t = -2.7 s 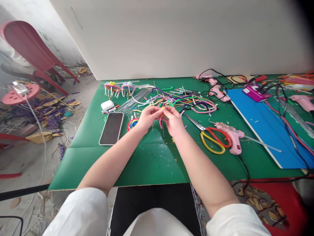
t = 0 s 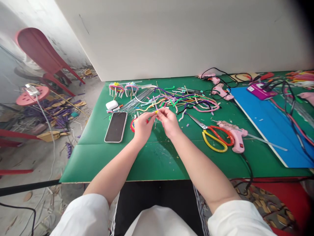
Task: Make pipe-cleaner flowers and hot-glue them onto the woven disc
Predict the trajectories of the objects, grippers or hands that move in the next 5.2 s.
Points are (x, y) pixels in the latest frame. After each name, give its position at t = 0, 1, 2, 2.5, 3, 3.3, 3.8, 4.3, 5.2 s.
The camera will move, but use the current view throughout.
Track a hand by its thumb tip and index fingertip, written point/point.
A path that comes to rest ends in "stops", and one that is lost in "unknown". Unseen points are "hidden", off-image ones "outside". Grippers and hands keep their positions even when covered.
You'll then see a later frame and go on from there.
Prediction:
left hand: (156, 116)/(158, 114) (155, 115)/(155, 117) (155, 114)/(152, 114) (152, 112)/(152, 113) (154, 114)/(152, 117) (156, 115)/(152, 118) (154, 116)/(151, 117) (154, 119)/(151, 119) (155, 117)/(153, 120)
right hand: (157, 111)/(158, 113) (155, 115)/(156, 117) (155, 112)/(155, 113) (154, 113)/(154, 114) (154, 115)/(154, 117) (153, 116)/(154, 118) (151, 117)/(153, 118) (151, 117)/(153, 119) (153, 117)/(156, 119)

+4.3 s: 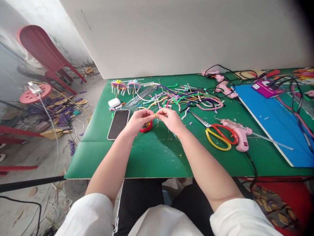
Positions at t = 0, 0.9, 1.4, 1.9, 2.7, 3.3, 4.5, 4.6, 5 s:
red, yellow and blue woven disc: (145, 125) (145, 125) (145, 125) (144, 122) (141, 128) (168, 139) stops
small yellow pipe-cleaner coil: (156, 115) (157, 115) (154, 113) (157, 111) (190, 122) (172, 135) (171, 136) stops
left hand: (157, 116)/(154, 117) (158, 114)/(155, 118) (155, 113)/(153, 115) (148, 127)/(145, 111) (145, 137)/(143, 115) (169, 151)/(169, 125) (170, 140)/(173, 132) (170, 141)/(173, 133) (169, 139)/(172, 135)
right hand: (154, 115)/(156, 116) (156, 115)/(158, 117) (154, 115)/(152, 113) (158, 112)/(157, 111) (188, 124)/(187, 122) (171, 136)/(170, 135) (250, 141)/(250, 143) (243, 138)/(244, 143) (238, 137)/(239, 141)

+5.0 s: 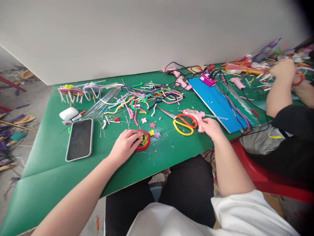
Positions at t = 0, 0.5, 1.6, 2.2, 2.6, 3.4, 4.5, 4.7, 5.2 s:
small yellow pipe-cleaner coil: (141, 138) (139, 138) (129, 129) (135, 134) (130, 133) (121, 132) stops
pink hot glue gun: (198, 117) (205, 112) hidden (163, 133) (162, 131) (156, 133) (160, 130) (159, 135) (158, 136)
left hand: (141, 140)/(144, 135) (139, 139)/(141, 135) (129, 129)/(130, 128) (134, 135)/(136, 132) (136, 137)/(137, 127) (139, 137)/(139, 137) (112, 123)/(113, 123) (107, 126)/(110, 125) (104, 127)/(112, 121)
right hand: (197, 122)/(198, 125) (203, 115)/(204, 117) unknown

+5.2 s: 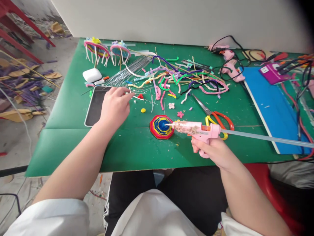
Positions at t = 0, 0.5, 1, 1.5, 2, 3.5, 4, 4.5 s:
small yellow pipe-cleaner coil: (143, 110) (144, 110) (144, 111) (146, 108) hidden (159, 119) (160, 119) (168, 122)
pink hot glue gun: (199, 130) (199, 131) (199, 131) (198, 132) (198, 132) (200, 132) (308, 121) (254, 127)
left hand: (127, 99)/(136, 95) (144, 111)/(146, 108) (145, 112)/(144, 111) (146, 111)/(149, 108) (144, 111)/(144, 110) (159, 120)/(159, 118) (161, 121)/(161, 118) (169, 124)/(171, 121)
right hand: (190, 139)/(191, 143) (190, 139)/(197, 151) (190, 139)/(192, 146) (190, 140)/(193, 148) (189, 139)/(194, 146) (191, 140)/(189, 138) (283, 122)/(278, 123) (236, 127)/(233, 130)

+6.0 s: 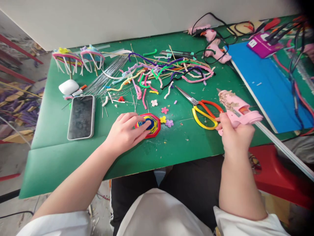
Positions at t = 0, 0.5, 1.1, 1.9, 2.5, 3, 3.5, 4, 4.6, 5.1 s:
red, yellow and blue woven disc: (149, 126) (149, 126) (149, 126) (149, 127) (145, 130) (143, 114) (135, 109) (143, 123) hidden hidden
small yellow pipe-cleaner coil: hidden hidden hidden (149, 124) (144, 127) (137, 118) (130, 107) (142, 120) hidden hidden
pink hot glue gun: (238, 111) (239, 112) (237, 111) (241, 111) (244, 112) (244, 111) (244, 111) (244, 111) (248, 117) (233, 122)
left hand: (146, 132)/(152, 126) (145, 132)/(151, 124) (146, 131)/(151, 125) (152, 137)/(155, 110) (147, 144)/(151, 111) (143, 125)/(136, 89) (144, 122)/(128, 85) (144, 134)/(149, 104) (164, 121)/(166, 116) (168, 118)/(166, 118)

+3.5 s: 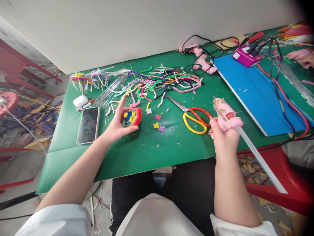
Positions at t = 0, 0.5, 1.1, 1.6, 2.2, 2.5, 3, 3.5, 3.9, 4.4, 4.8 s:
red, yellow and blue woven disc: (132, 117) (139, 129) hidden hidden (137, 128) stops
small yellow pipe-cleaner coil: (126, 115) (137, 126) hidden hidden (136, 126) stops
pink hot glue gun: (226, 116) (227, 116) (227, 121) (214, 125) (203, 132) (168, 147) (165, 147) (165, 144) stops
yellow pipe-cleaner flower: (156, 125) (156, 125) (156, 125) (157, 124) (125, 117) (125, 117) (129, 119) (128, 118) (122, 117) stops
left hand: (137, 127)/(124, 98) (140, 139)/(143, 112) (156, 127)/(158, 122) (158, 124)/(158, 124) (126, 115)/(125, 117) (126, 117)/(126, 115) (128, 118)/(129, 117) (126, 117)/(128, 117) (120, 117)/(123, 115) stops
right hand: (211, 120)/(213, 120) (210, 120)/(212, 119) (210, 125)/(209, 123) (203, 133)/(200, 136) (178, 142)/(176, 137) (162, 151)/(165, 151) (161, 152)/(164, 152) (160, 149)/(167, 152) stops

